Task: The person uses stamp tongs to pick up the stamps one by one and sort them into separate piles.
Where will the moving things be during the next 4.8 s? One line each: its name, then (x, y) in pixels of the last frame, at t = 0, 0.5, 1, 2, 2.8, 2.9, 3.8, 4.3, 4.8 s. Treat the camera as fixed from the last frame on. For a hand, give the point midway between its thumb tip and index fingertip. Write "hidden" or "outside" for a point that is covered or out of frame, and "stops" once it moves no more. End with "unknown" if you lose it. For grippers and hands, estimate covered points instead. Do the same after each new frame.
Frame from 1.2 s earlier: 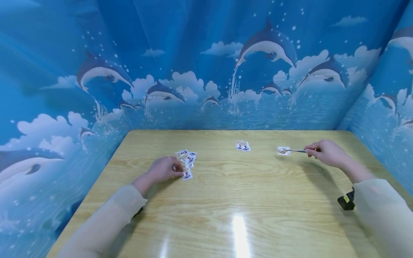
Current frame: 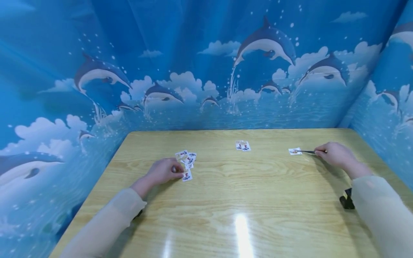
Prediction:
black stamp tongs: (308, 152) (313, 152) (309, 155) (255, 148) (207, 164) (204, 166) (199, 168) stops
right hand: (315, 152) (320, 153) (316, 155) (261, 149) (212, 163) (209, 166) (203, 168) stops

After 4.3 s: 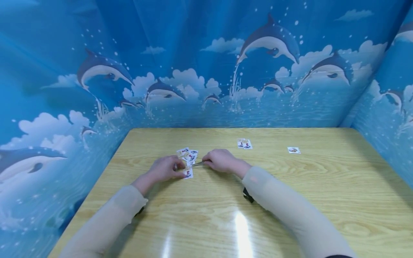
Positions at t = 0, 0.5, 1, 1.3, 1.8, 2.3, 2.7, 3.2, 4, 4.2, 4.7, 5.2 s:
black stamp tongs: (199, 163) (199, 164) (197, 167) (198, 167) (199, 166) (215, 158) (236, 148) (263, 143) (262, 144) (262, 145) (265, 145) (264, 141)
white stamp with blue figure: (188, 173) (188, 173) (188, 173) (189, 173) (190, 172) (205, 163) (225, 150) (252, 144) stops
left hand: (185, 173) (185, 173) (185, 173) (185, 173) (184, 172) (184, 160) (187, 154) (189, 159) stops
right hand: (201, 164) (202, 165) (202, 166) (201, 166) (203, 166) (220, 157) (242, 147) (270, 141) (267, 143) (267, 144) (270, 145) (269, 141)

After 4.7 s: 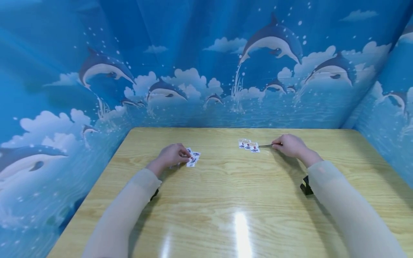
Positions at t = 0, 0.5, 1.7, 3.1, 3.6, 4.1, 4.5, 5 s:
black stamp tongs: (267, 145) (265, 141) (209, 151) (202, 154) (201, 155) (201, 155) (203, 152) (214, 154)
white stamp with blue figure: (193, 158) (193, 158) (193, 158) (193, 158) (193, 158) (193, 159) (196, 157) (204, 158)
right hand: (272, 145) (270, 141) (214, 150) (206, 153) (204, 155) (204, 154) (208, 151) (219, 155)

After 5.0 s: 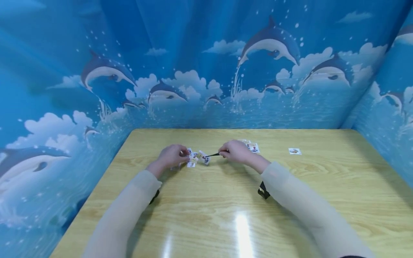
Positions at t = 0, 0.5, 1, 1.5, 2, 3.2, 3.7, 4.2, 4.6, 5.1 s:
black stamp tongs: (214, 155) (222, 165) (223, 169) (222, 170) (222, 169) (236, 153) (249, 147) (250, 147) (250, 147) (252, 144)
white stamp with blue figure: (204, 158) (213, 168) (214, 172) (212, 174) (211, 173) (226, 155) (238, 149) stops
left hand: (189, 158) (205, 169) (208, 172) (209, 173) (208, 173) (174, 162) (172, 165) (173, 165) unknown
right hand: (219, 155) (228, 165) (229, 169) (227, 169) (227, 169) (242, 152) (254, 146) (254, 148) (254, 148) (257, 144)

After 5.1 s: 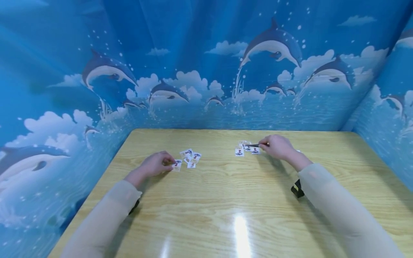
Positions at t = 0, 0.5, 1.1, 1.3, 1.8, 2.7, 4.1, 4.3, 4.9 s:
black stamp tongs: (253, 145) (227, 150) (201, 150) (193, 154) (187, 157) (187, 160) (215, 157) (227, 163) (233, 174)
white stamp with purple figure: (177, 166) (177, 166) (177, 166) (177, 166) (177, 166) (177, 165) (202, 161) (214, 168) (222, 180)
left hand: (173, 166) (173, 166) (173, 166) (173, 165) (173, 166) (173, 166) (193, 161) (203, 167) (218, 183)
right hand: (258, 145) (232, 150) (204, 151) (198, 153) (190, 157) (191, 160) (219, 156) (231, 163) (238, 173)

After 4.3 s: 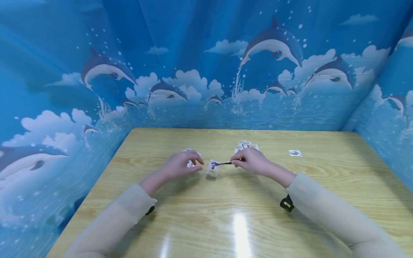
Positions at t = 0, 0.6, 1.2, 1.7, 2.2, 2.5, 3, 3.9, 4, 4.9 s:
black stamp tongs: (226, 163) (232, 174) (234, 176) (234, 175) (232, 174) (232, 172) (235, 180) (230, 175) stops
white stamp with purple figure: (213, 168) (221, 180) (223, 180) (224, 181) (224, 181) (224, 178) (222, 183) (221, 183) stops
left hand: (202, 167) (217, 183) stops
right hand: (230, 163) (238, 173) (239, 175) (238, 175) (237, 173) (238, 172) (241, 179) (236, 174) stops

